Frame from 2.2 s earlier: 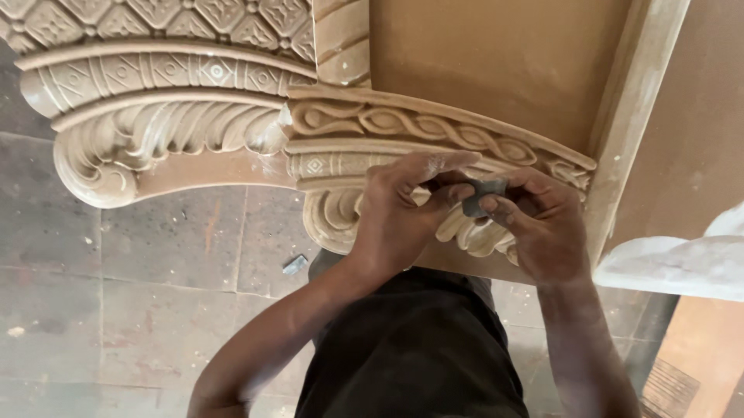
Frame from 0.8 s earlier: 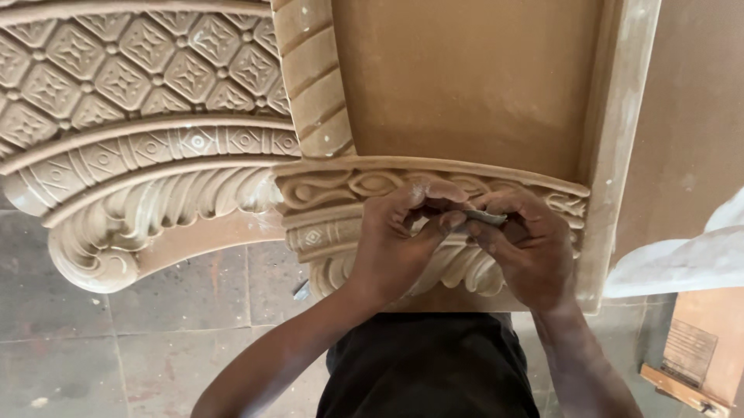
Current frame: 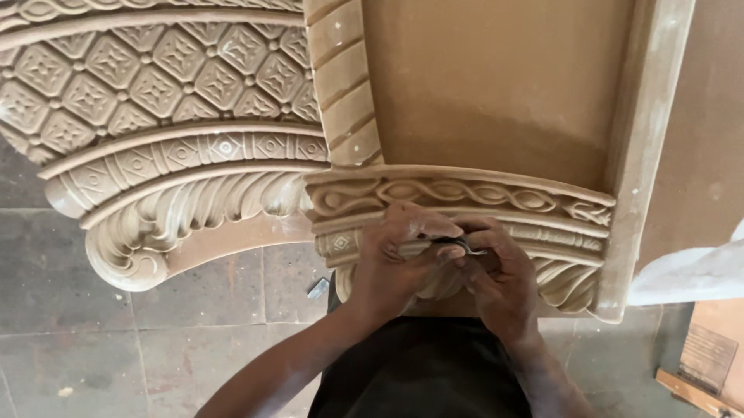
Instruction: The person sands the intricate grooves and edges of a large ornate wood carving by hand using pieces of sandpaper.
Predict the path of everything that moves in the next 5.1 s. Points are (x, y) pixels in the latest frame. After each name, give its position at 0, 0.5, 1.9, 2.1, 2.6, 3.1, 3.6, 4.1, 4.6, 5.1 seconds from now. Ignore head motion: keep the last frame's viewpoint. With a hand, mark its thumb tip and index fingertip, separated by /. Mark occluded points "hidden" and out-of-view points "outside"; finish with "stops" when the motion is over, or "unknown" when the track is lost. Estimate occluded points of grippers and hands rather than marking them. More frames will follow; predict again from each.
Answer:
small folded gray sandpaper piece: (463, 245) (470, 245) (500, 263) (497, 254) (493, 227) (510, 224) (566, 204) (546, 194) (543, 198) (558, 207)
left hand: (460, 254)/(455, 232) (451, 240)/(451, 229) (483, 268)/(490, 261) (483, 258)/(489, 248) (478, 234)/(475, 225) (491, 227)/(499, 203) (455, 226)/(471, 196) (449, 226)/(469, 197) stops
right hand: (458, 258)/(461, 246) (451, 247)/(463, 238) (500, 277)/(493, 266) (488, 264)/(490, 244) (478, 239)/(479, 216) (506, 229)/(507, 213) (546, 197)/(554, 190) (537, 191)/(542, 183) (532, 193)/(534, 189) (549, 203)/(546, 197)

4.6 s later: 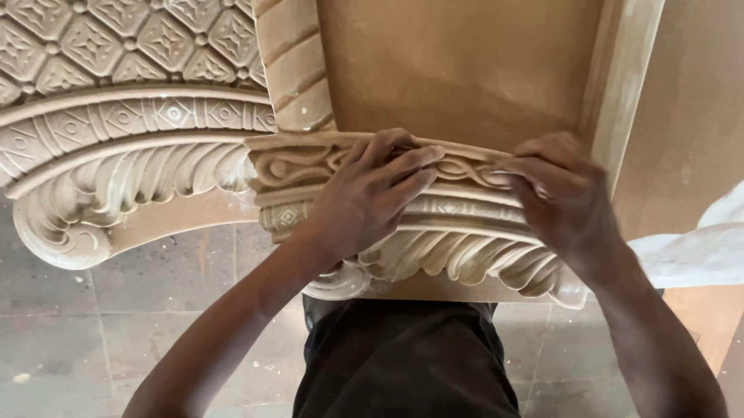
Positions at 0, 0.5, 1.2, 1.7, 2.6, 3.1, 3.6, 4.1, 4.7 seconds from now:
small folded gray sandpaper piece: (509, 175) (524, 185) (513, 195) (500, 176) (488, 175) (488, 186) (497, 192) (506, 202) (476, 167)
left hand: (409, 203)/(432, 171) (409, 204)/(431, 175) (414, 205)/(432, 176) (415, 206)/(435, 175) (375, 215)/(401, 179) (379, 211)/(404, 176) stops
right hand: (498, 170)/(500, 165) (516, 181)/(512, 175) (494, 184)/(496, 171) (491, 172)/(494, 164) (474, 175)/(480, 165) (471, 173)/(474, 173) (483, 180)/(487, 180) (491, 179)/(496, 177) (456, 159)/(457, 154)

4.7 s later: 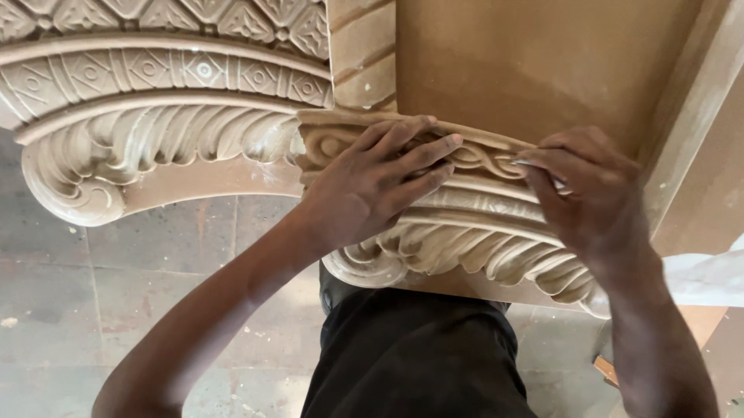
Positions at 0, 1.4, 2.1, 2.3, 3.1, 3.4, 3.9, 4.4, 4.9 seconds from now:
small folded gray sandpaper piece: (531, 166) (539, 170) (494, 160) (500, 156) (499, 158) (489, 153) (486, 140) (454, 146) (453, 128)
left hand: (422, 199)/(449, 167) (411, 179)/(431, 150) (376, 177)/(390, 156) (375, 176)/(389, 156) (378, 168)/(389, 153) (382, 167)/(391, 150) (367, 154)/(378, 141) (347, 152)/(355, 143) (322, 147)/(329, 118)
right hand: (510, 155)/(513, 151) (505, 155)/(510, 151) (479, 151)/(483, 146) (477, 148)/(479, 142) (473, 151)/(478, 144) (467, 145)/(473, 141) (458, 136)/(463, 130) (438, 136)/(446, 138) (422, 125)/(427, 122)

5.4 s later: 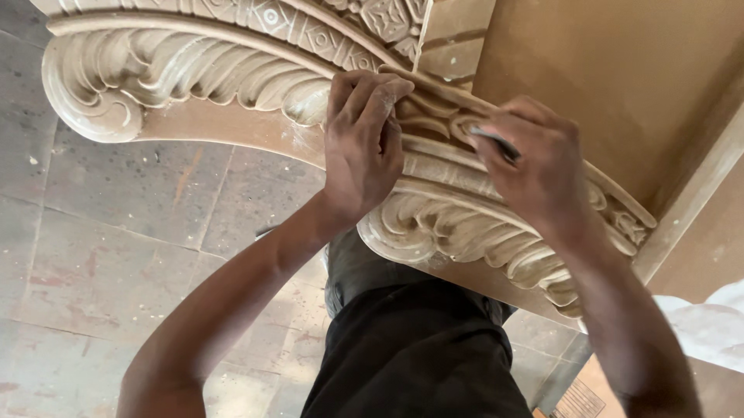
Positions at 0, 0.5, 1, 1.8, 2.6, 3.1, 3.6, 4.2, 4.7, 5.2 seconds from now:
small folded gray sandpaper piece: (495, 139) (512, 137) (436, 106) (424, 103) (440, 107) (427, 113) (453, 104) (483, 122) (455, 120) (470, 137)
left hand: (381, 112)/(402, 84) (380, 111)/(397, 84) (366, 97)/(364, 72) (371, 96)/(361, 71) (367, 94)/(368, 86) (367, 93)/(352, 66) (370, 91)/(356, 68) (371, 95)/(357, 70) (366, 100)/(358, 71) (364, 104)/(360, 79)
right hand: (467, 134)/(472, 131) (488, 124)/(492, 124) (419, 106)/(423, 96) (406, 104)/(408, 94) (423, 112)/(423, 106) (412, 107)/(413, 103) (422, 104)/(426, 101) (451, 112)/(454, 112) (426, 104)/(431, 106) (454, 135)/(462, 133)

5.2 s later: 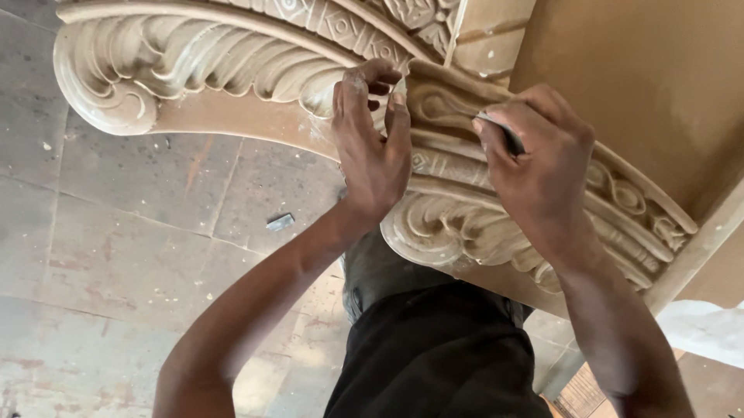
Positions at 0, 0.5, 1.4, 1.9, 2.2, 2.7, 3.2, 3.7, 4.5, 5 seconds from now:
small folded gray sandpaper piece: (501, 131) (500, 141) (504, 115) (511, 114) (510, 113) (490, 122) (475, 122) (547, 59) (475, 111) (468, 109)
left hand: (388, 95)/(385, 68) (391, 96)/(381, 68) (400, 94)/(378, 57) (396, 96)/(393, 62) (393, 99)/(386, 62) (398, 95)/(388, 59) (396, 97)/(390, 59) (543, 97)/(563, 33) (455, 96)/(464, 99) (452, 102)/(458, 110)
right hand: (484, 129)/(492, 127) (482, 129)/(488, 122) (507, 115)/(505, 113) (507, 110)/(508, 110) (495, 111)/(500, 112) (489, 121)/(497, 119) (495, 125)/(503, 142) (574, 74)/(538, 56) (587, 71)/(614, 48) (586, 77)/(619, 40)

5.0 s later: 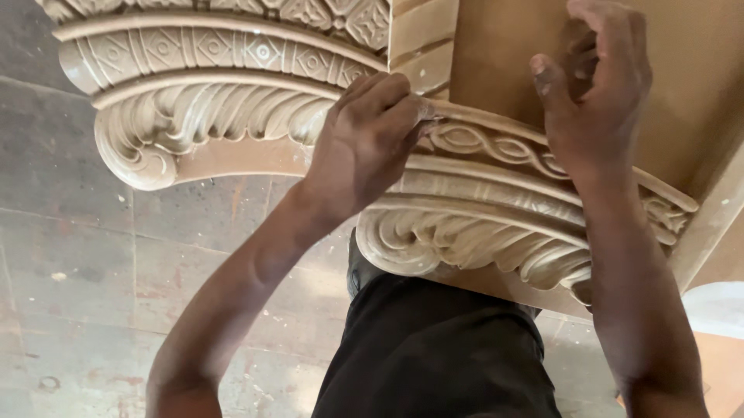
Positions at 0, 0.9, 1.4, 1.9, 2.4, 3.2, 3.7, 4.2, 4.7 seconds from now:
small folded gray sandpaper piece: (431, 117) (425, 117) hidden hidden hidden (561, 131) (507, 79) (491, 112) (506, 120)
left hand: (416, 113)/(421, 120) (425, 120)/(424, 116) (464, 123)/(464, 119) (485, 139)/(493, 133) (470, 133)/(476, 133) (561, 131)/(575, 114) (482, 115)/(504, 70) (476, 110)/(478, 78) (487, 130)/(495, 98)
right hand: (539, 66)/(573, 19) (573, 48)/(609, 16) (570, 47)/(617, 8) (583, 37)/outside (598, 26)/(624, 10) (627, 20)/outside (509, 90)/(528, 78) (505, 104)/(519, 93) (522, 124)/(516, 107)

